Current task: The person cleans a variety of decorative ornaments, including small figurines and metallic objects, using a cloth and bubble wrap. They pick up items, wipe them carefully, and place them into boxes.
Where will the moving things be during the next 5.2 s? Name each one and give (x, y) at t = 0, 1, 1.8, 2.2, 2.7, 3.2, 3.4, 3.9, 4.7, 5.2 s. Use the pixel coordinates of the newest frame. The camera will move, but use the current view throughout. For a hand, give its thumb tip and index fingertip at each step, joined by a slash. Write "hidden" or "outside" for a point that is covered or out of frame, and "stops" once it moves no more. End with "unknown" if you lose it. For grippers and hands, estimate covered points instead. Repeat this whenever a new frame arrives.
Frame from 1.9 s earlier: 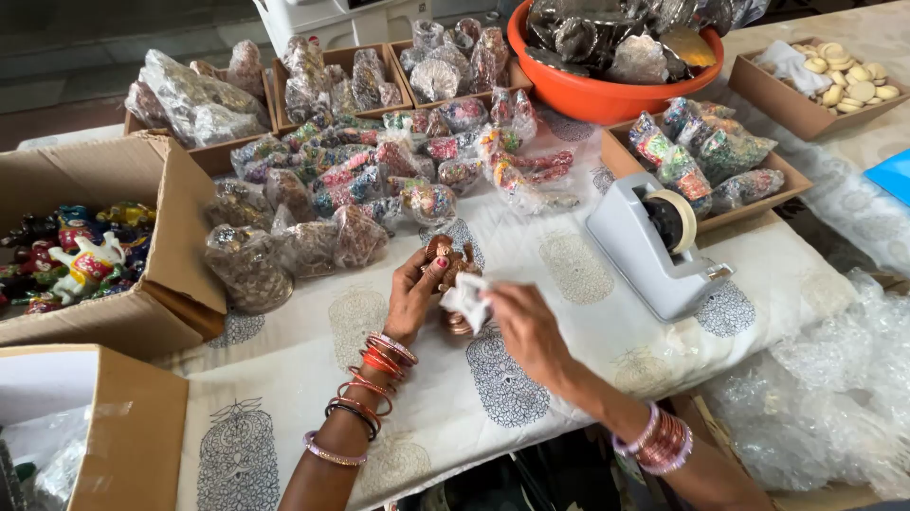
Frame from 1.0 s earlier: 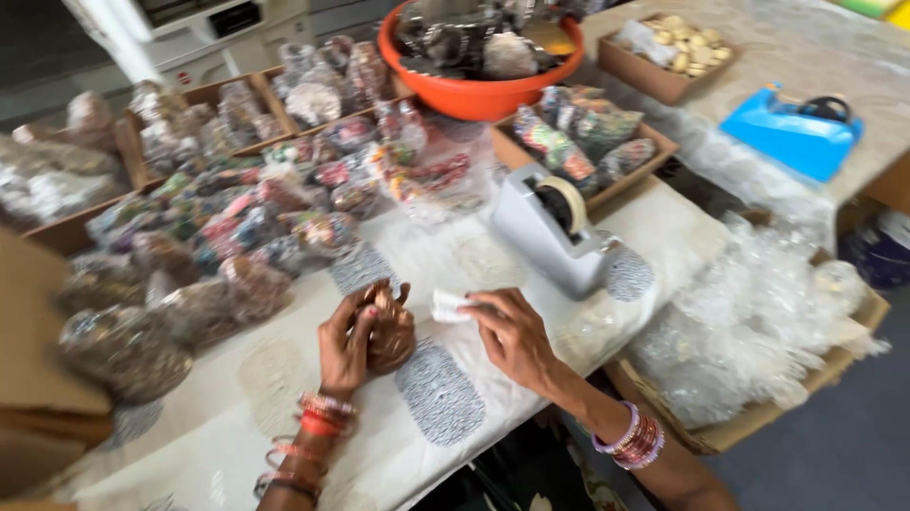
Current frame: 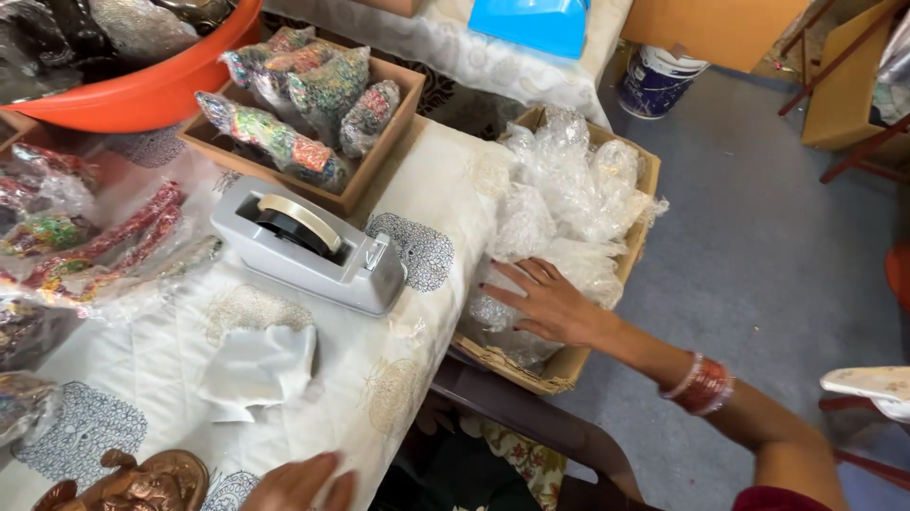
clear bubble wrap sheet: hidden (697, 164) (733, 151) (695, 97) (503, 98) (394, 129) (376, 150) (298, 128) (72, 198) outside
crumpled bubble wrap piece: hidden (627, 218) (507, 157) (568, 310) hidden hidden hidden hidden hidden hidden
left hand: (346, 504)/(340, 491) (615, 212)/(577, 113) (512, 169)/(507, 150) (583, 255)/(582, 195) (459, 136)/(457, 78) (358, 187)/(320, 130) (285, 179)/(256, 146) (210, 179)/(193, 130) (10, 203)/outside outside
right hand: (514, 322)/(486, 288) (756, 122)/(672, 104) (898, 73)/(831, 59) (782, 82)/(812, 21) (624, 52)/(625, 35) (451, 152)/(473, 19) (459, 93)/(450, 48) outside (185, 215)/(152, 200) outside

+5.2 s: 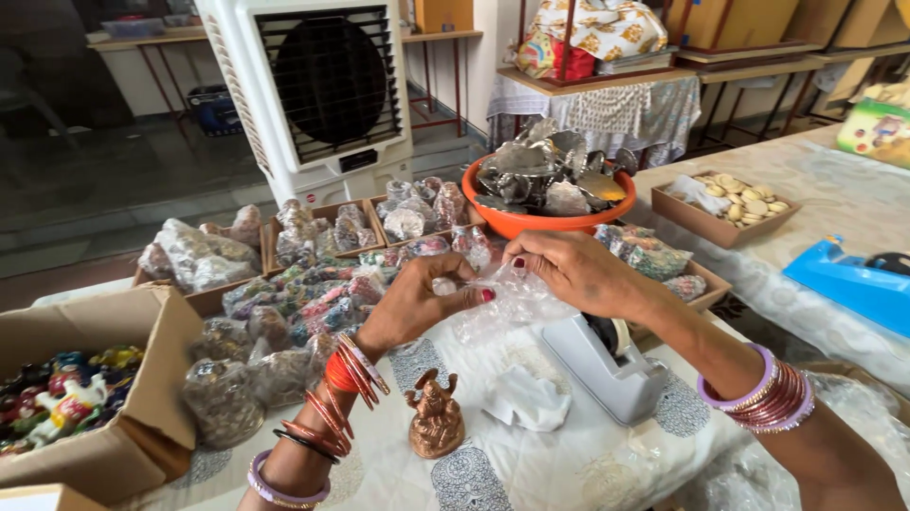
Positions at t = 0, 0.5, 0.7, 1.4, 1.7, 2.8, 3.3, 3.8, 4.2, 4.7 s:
clear bubble wrap sheet: (500, 301) (464, 252) (471, 250) (459, 310) (430, 304) (458, 281) (452, 297) (444, 306) (425, 296) (393, 320)
left hand: (484, 297)/(474, 283) (377, 247)/(384, 237) (374, 242)/(370, 241) (419, 257)/(420, 259) (391, 259)/(391, 257) (434, 271)/(432, 250) (427, 290)/(418, 311) (436, 277)/(426, 237) (342, 241)/(342, 237) (353, 226)/(351, 224)
right hand: (525, 262)/(513, 250) (529, 199)/(521, 201) (548, 194)/(540, 197) (473, 280)/(469, 270) (518, 222)/(513, 224) (464, 245)/(467, 239) (454, 256)/(461, 244) (450, 262)/(455, 253) (471, 256)/(467, 239) (405, 395)/(400, 319)

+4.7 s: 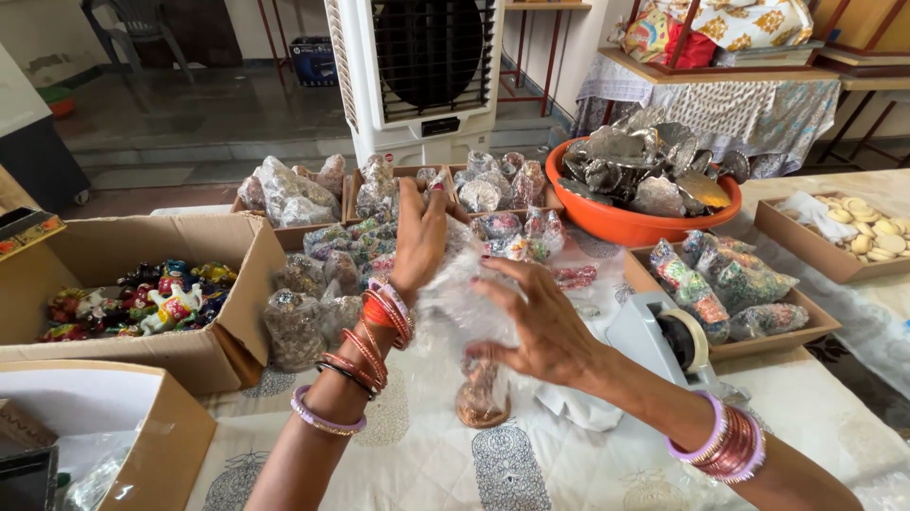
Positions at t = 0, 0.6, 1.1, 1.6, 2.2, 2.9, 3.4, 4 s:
clear bubble wrap sheet: (466, 291) (534, 302) (499, 326) (467, 358) (483, 381) (496, 392) (479, 380) (480, 388)
left hand: (439, 190)/(436, 188) (481, 257)/(438, 225) (444, 250)/(425, 240) (441, 280)/(447, 275) (437, 333)/(439, 333) (434, 350)/(438, 357) (473, 328)/(467, 329) (476, 309)/(458, 308)
right hand: (471, 369)/(480, 291) (551, 251)/(532, 242) (532, 268)/(517, 267) (489, 371)/(509, 283) (541, 317)/(539, 313) (530, 307)/(532, 311) (511, 329)/(499, 304) (506, 317)/(496, 304)

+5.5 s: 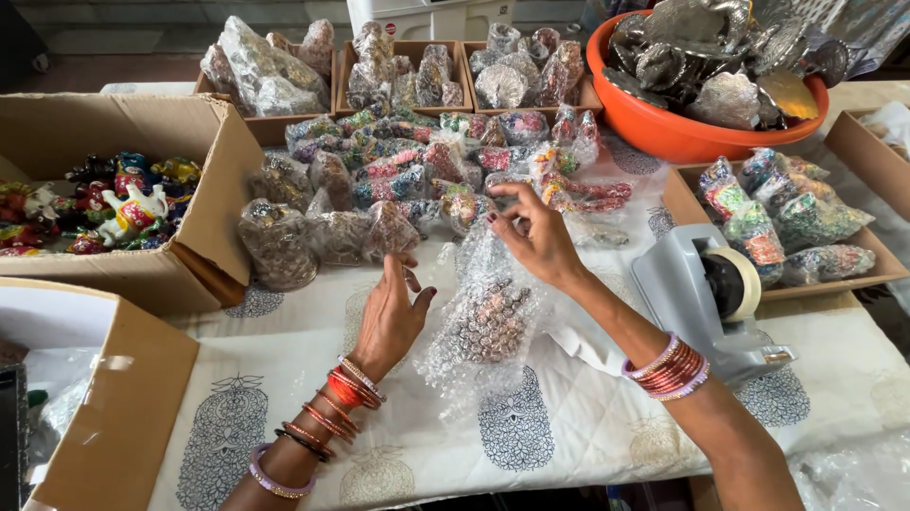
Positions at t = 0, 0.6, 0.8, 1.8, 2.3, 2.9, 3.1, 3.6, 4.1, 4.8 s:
copper Ganesha figurine: (491, 322) (491, 322) (491, 322) (491, 322) (491, 322) (493, 321) (496, 320) (494, 318) (490, 316) (454, 283)
clear bubble wrap sheet: (481, 319) (495, 293) (493, 296) (484, 301) (482, 303) (487, 314) (491, 312) (469, 309) (468, 309) (459, 280)
left hand: (432, 291)/(410, 263) (418, 291)/(410, 287) (412, 306)/(404, 291) (468, 377)/(458, 356) (472, 334)/(449, 306) (473, 334)/(490, 270) (481, 356)/(481, 275) (495, 345)/(484, 298) (472, 368)/(459, 330) (513, 316)/(465, 264)
right hand: (496, 221)/(492, 193) (545, 231)/(540, 213) (532, 223)/(524, 215) (539, 275)/(528, 245) (537, 316)/(516, 243) (533, 337)/(520, 259) (521, 350)/(510, 248) (519, 345)/(516, 241) (506, 351)/(508, 264) (474, 318)/(510, 234)

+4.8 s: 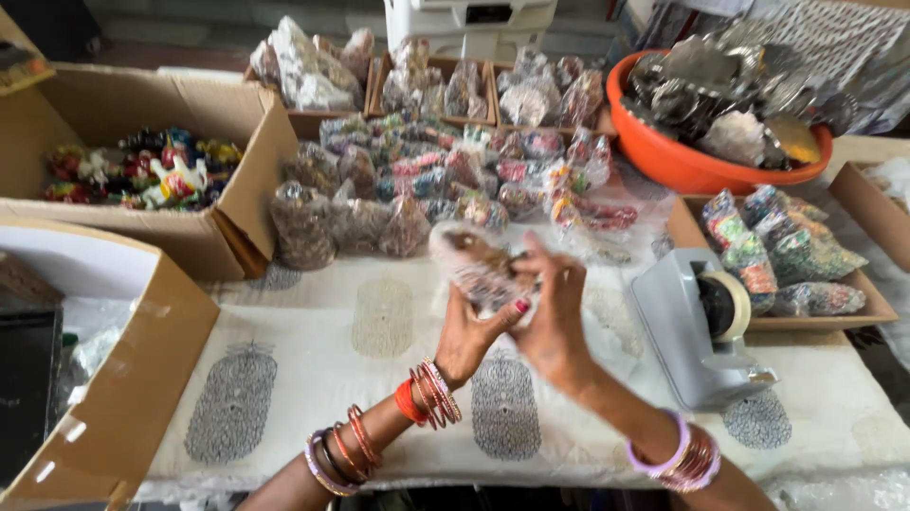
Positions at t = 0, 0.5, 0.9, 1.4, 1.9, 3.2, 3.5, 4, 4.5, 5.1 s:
copper Ganesha figurine: (479, 270) (490, 280) (496, 313) (483, 323) (468, 328) (468, 328) (468, 328) (481, 334) (486, 324) (487, 324)
clear bubble wrap sheet: (481, 273) (519, 286) (517, 305) (512, 312) (499, 309) (458, 301) (469, 305) (497, 317) (510, 310) (488, 298)
left hand: (528, 310)/(486, 260) (453, 267)/(491, 254) (473, 298)/(495, 293) (465, 335)/(481, 315) (445, 320)/(447, 310) (438, 290)/(438, 293) (454, 287)/(453, 284) (491, 330)/(483, 327) (468, 336)/(488, 314) (478, 336)/(489, 320)
right hand: (490, 310)/(534, 231) (597, 276)/(601, 252) (559, 299)/(559, 292) (550, 312)/(559, 294) (518, 314)/(503, 289) (466, 329)/(462, 311) (479, 343)/(463, 323) (535, 332)/(527, 303) (546, 298)/(548, 303) (498, 309)/(504, 305)

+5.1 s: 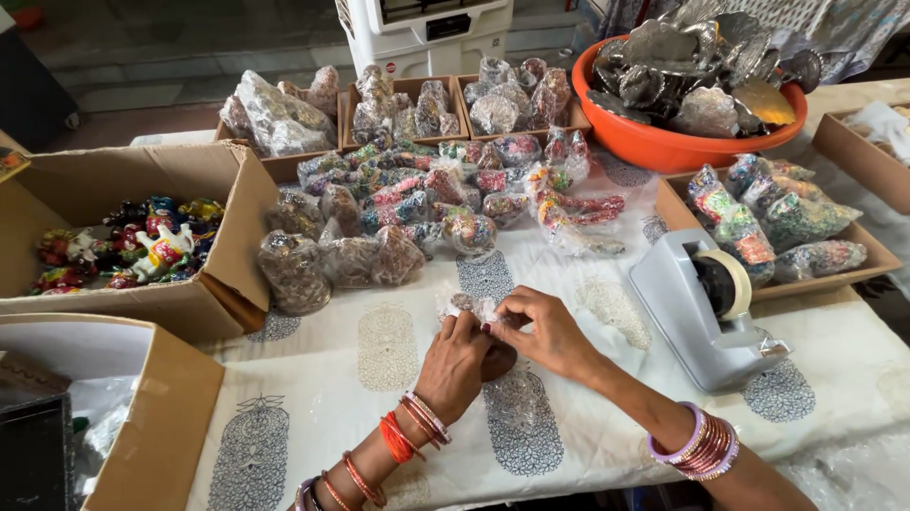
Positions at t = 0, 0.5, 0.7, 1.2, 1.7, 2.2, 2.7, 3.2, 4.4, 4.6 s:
copper Ganesha figurine: (485, 343) (477, 342) (474, 347) (467, 342) (467, 338) (469, 316) (469, 327) (474, 348) (452, 274) (462, 284)
clear bubble wrap sheet: (481, 318) (474, 319) (475, 321) (467, 321) (466, 324) (472, 320) (475, 332) (482, 345) (453, 267) (462, 274)
left hand: (477, 358)/(485, 339) (473, 366)/(466, 333) (452, 341)/(441, 317) (461, 340)/(447, 349) (473, 354)/(449, 341) (464, 358)/(451, 322) (473, 380)/(450, 332) (485, 386)/(466, 338) (438, 293)/(435, 266) (447, 296)/(446, 272)
right hand: (492, 328)/(498, 323) (496, 360)/(491, 338) (496, 370)/(493, 363) (497, 375)/(490, 359) (501, 379)/(492, 365) (493, 397)/(477, 390) (515, 369)/(523, 342) (493, 367)/(487, 356) (518, 329)/(522, 325) (487, 350)/(467, 360)

